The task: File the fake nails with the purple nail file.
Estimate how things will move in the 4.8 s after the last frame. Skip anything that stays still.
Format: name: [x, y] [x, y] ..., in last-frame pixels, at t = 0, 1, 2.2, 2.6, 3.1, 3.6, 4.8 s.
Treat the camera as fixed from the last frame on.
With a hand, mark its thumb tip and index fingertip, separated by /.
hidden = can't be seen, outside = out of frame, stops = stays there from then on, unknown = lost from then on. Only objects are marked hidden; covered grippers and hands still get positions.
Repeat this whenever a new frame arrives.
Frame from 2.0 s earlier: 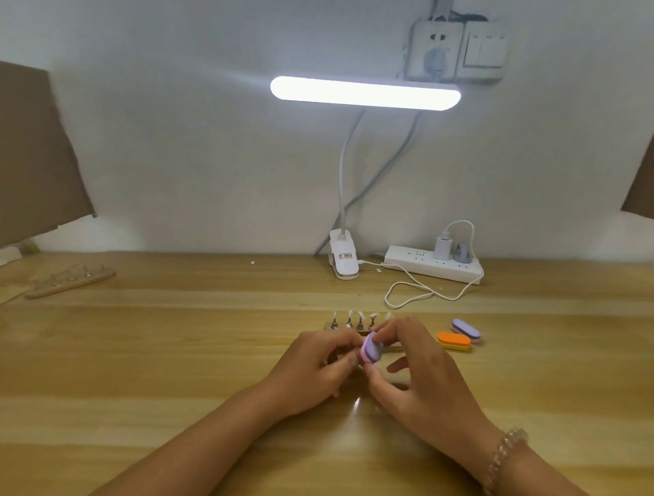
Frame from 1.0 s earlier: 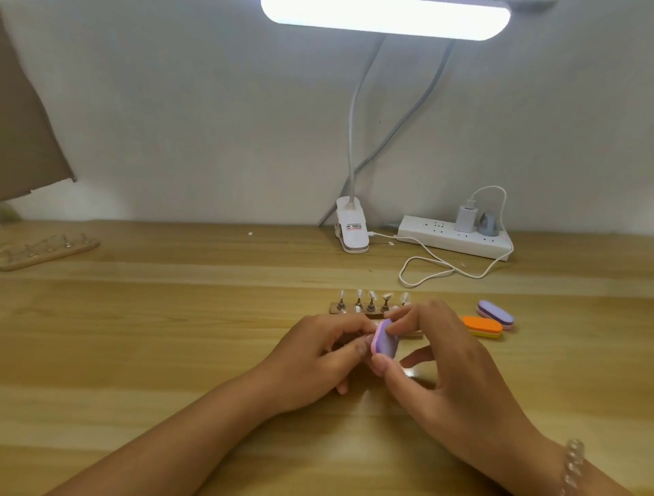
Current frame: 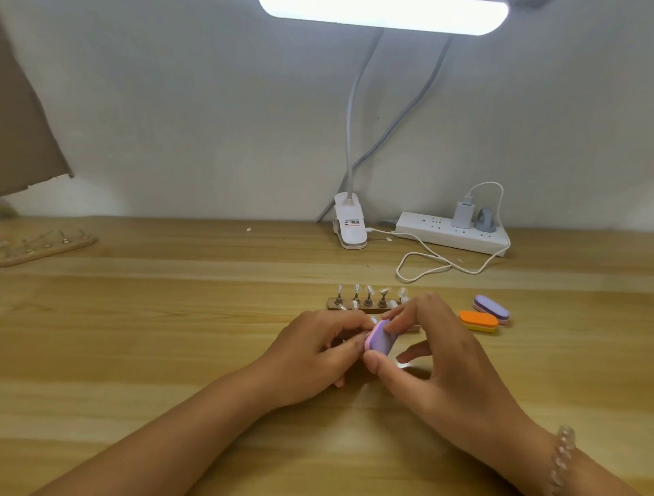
purple and pink nail file: [380, 337] [386, 334] [373, 346] [383, 335] [396, 323] [378, 343] [379, 340]
left hand: [367, 335]/[380, 350] [371, 336]/[380, 353] [366, 333]/[385, 341] [367, 334]/[384, 341] [379, 340]/[387, 346] [374, 343]/[391, 346] [368, 338]/[384, 335]
right hand: [367, 349]/[389, 334] [374, 345]/[395, 327] [359, 362]/[380, 341] [368, 349]/[390, 326] [379, 335]/[404, 316] [361, 354]/[384, 333] [368, 351]/[378, 331]

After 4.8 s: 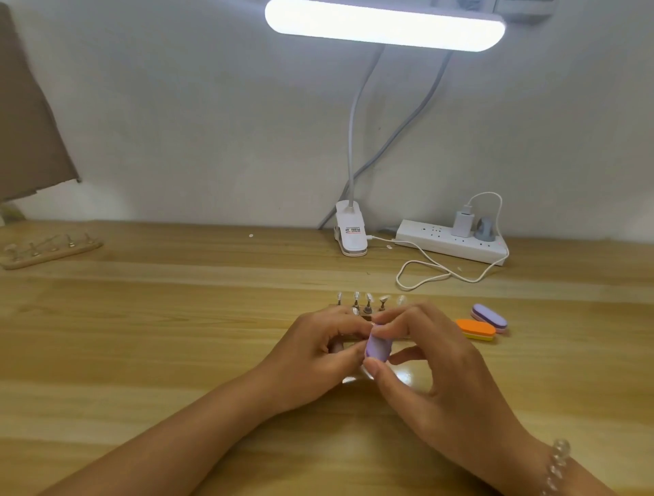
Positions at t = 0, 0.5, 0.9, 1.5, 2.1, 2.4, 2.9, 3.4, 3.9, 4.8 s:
purple and pink nail file: [378, 347] [395, 328] [393, 328] [391, 322] [387, 332] [382, 340] [395, 331] [391, 330] [406, 313] [400, 332]
left hand: [367, 345]/[383, 342] [377, 338]/[389, 346] [372, 334]/[385, 347] [370, 330]/[384, 347] [371, 336]/[384, 352] [369, 338]/[385, 350] [369, 337]/[384, 350] [374, 341]/[385, 357] [368, 335]/[384, 344] [375, 341]/[386, 345]
right hand: [367, 358]/[377, 338] [382, 336]/[395, 325] [382, 341]/[400, 328] [384, 337]/[398, 328] [378, 350]/[391, 339] [371, 357]/[389, 349] [384, 346]/[402, 339] [381, 343]/[399, 344] [395, 325]/[413, 316] [383, 334]/[380, 328]

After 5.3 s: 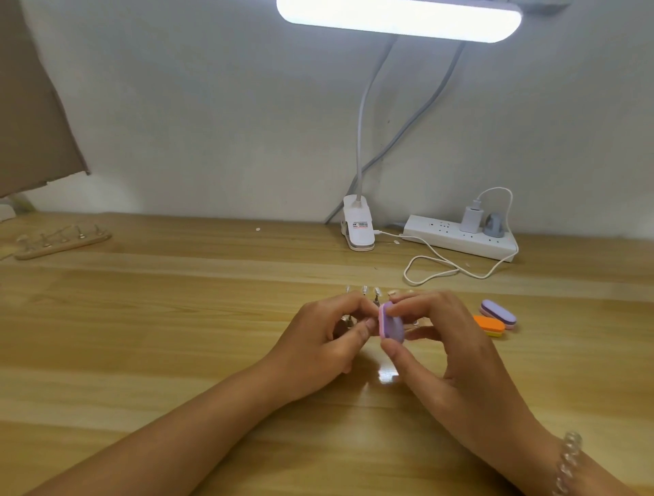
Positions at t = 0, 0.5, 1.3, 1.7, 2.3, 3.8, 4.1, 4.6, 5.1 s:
purple and pink nail file: [390, 323] [403, 323] [415, 320] [406, 321] [394, 330] [415, 318] [403, 317] [390, 335] [411, 313]
fake nail on metal peg: hidden hidden [392, 328] hidden hidden [391, 325] [383, 315] stops
left hand: [372, 322]/[384, 329] [383, 333]/[388, 337] [385, 330]/[389, 331] [382, 331]/[388, 333] [375, 327]/[387, 329] [381, 325]/[392, 332] [379, 323]/[385, 331] [371, 329]/[382, 340] [376, 321]/[387, 341]
right hand: [386, 343]/[386, 317] [385, 333]/[402, 317] [397, 328]/[416, 311] [388, 333]/[410, 316] [376, 342]/[403, 321] [399, 324]/[421, 306] [391, 336]/[409, 309] [369, 350]/[395, 322] [395, 321]/[416, 305]

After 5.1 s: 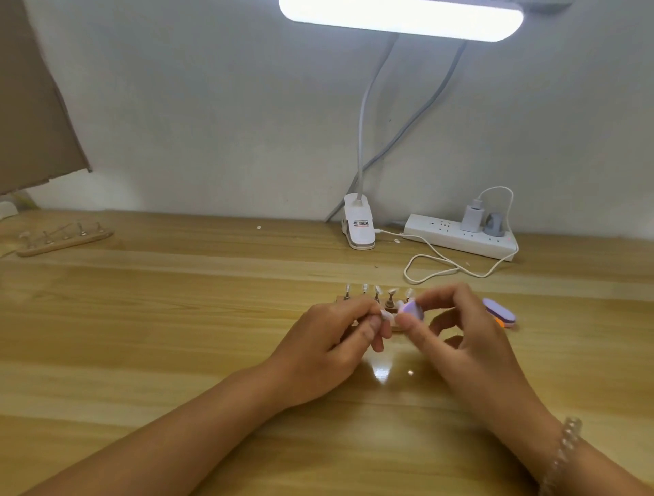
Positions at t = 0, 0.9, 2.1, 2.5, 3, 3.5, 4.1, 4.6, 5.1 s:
purple and pink nail file: [411, 311] [388, 333] [393, 317] [399, 315] [393, 329] [426, 304] [404, 316] [429, 303] [437, 316]
fake nail on metal peg: [386, 316] hidden [380, 312] [383, 314] [387, 316] [392, 319] [392, 323] stops
left hand: [376, 319]/[387, 338] [384, 326]/[392, 328] [375, 317]/[378, 317] [386, 332]/[391, 333] [381, 325]/[388, 326] [384, 319]/[387, 322] [381, 325]/[382, 324] [387, 329]/[387, 326] [389, 336]/[385, 327]
right hand: [395, 319]/[416, 303] [381, 342]/[398, 333] [398, 344]/[385, 294] [395, 332]/[397, 311] [384, 349]/[402, 329] [412, 308]/[417, 306] [389, 326]/[392, 304] [426, 294]/[414, 308] [436, 308]/[428, 335]

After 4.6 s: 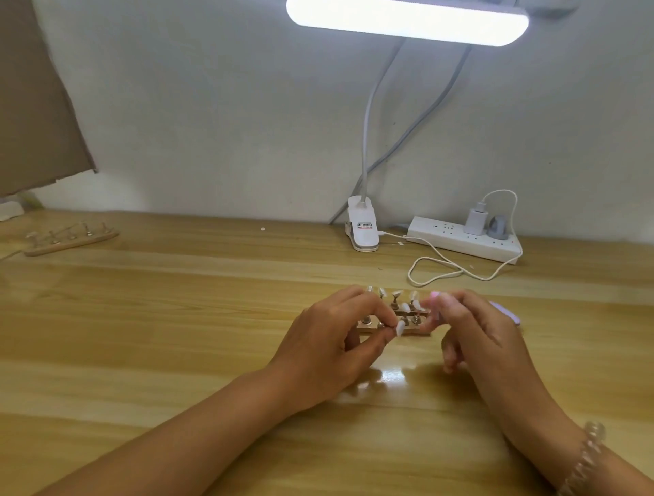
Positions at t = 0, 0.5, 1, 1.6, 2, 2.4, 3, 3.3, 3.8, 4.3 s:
purple and pink nail file: [434, 306] [442, 319] [437, 345] [444, 341] [442, 341] [437, 347] [428, 355] [429, 355] [432, 353] [435, 347]
fake nail on metal peg: [399, 328] [399, 329] [396, 326] [402, 325] [404, 325] [404, 329] [406, 334] [409, 333] [393, 314] [393, 314]
fake nail on metal peg: hidden hidden hidden [367, 310] [374, 321] [385, 331] [387, 333] [390, 334] [388, 336] [395, 332]
wooden nail holder with pegs: [386, 328] [386, 328] [386, 328] [384, 325] [387, 329] [390, 336] [394, 340] [395, 339] [388, 328] [390, 329]
left hand: [392, 331]/[393, 328] [394, 338]/[390, 330] [396, 334]/[392, 325] [369, 322]/[357, 300] [375, 336]/[371, 319] [385, 347]/[380, 326] [389, 347]/[384, 323] [389, 346]/[383, 326] [375, 330]/[363, 300] [395, 344]/[393, 332]
right hand: [432, 297]/[420, 311] [442, 311]/[433, 338] [390, 338]/[393, 327] [404, 335]/[402, 320] [405, 336]/[399, 317] [400, 344]/[390, 316] [387, 352]/[382, 327] [390, 351]/[392, 333] [393, 347]/[390, 333] [387, 344]/[393, 325]

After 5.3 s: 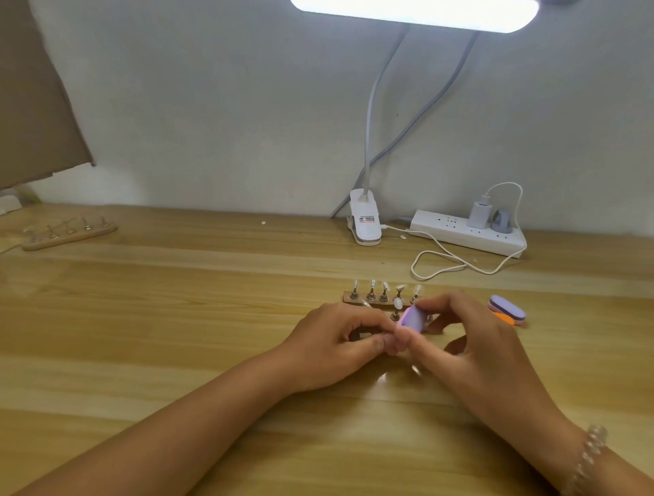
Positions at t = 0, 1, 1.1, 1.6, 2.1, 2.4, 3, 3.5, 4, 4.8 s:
purple and pink nail file: [412, 321] [406, 329] [400, 332] [398, 338] [431, 304] [412, 323] [412, 322] [398, 341] [397, 341] [413, 321]
left hand: [394, 338]/[402, 344] [393, 333]/[401, 346] [390, 334]/[400, 345] [388, 334]/[396, 342] [384, 325]/[396, 334] [388, 329]/[393, 332] [391, 333]/[396, 338] [386, 337]/[398, 342] [384, 339]/[398, 342] [393, 335]/[403, 345]
right hand: [396, 339]/[412, 313] [385, 343]/[412, 323] [382, 347]/[407, 324] [381, 352]/[404, 326] [414, 312]/[439, 294] [395, 337]/[421, 309] [395, 331]/[419, 316] [375, 354]/[408, 329] [374, 351]/[409, 330] [399, 333]/[424, 317]

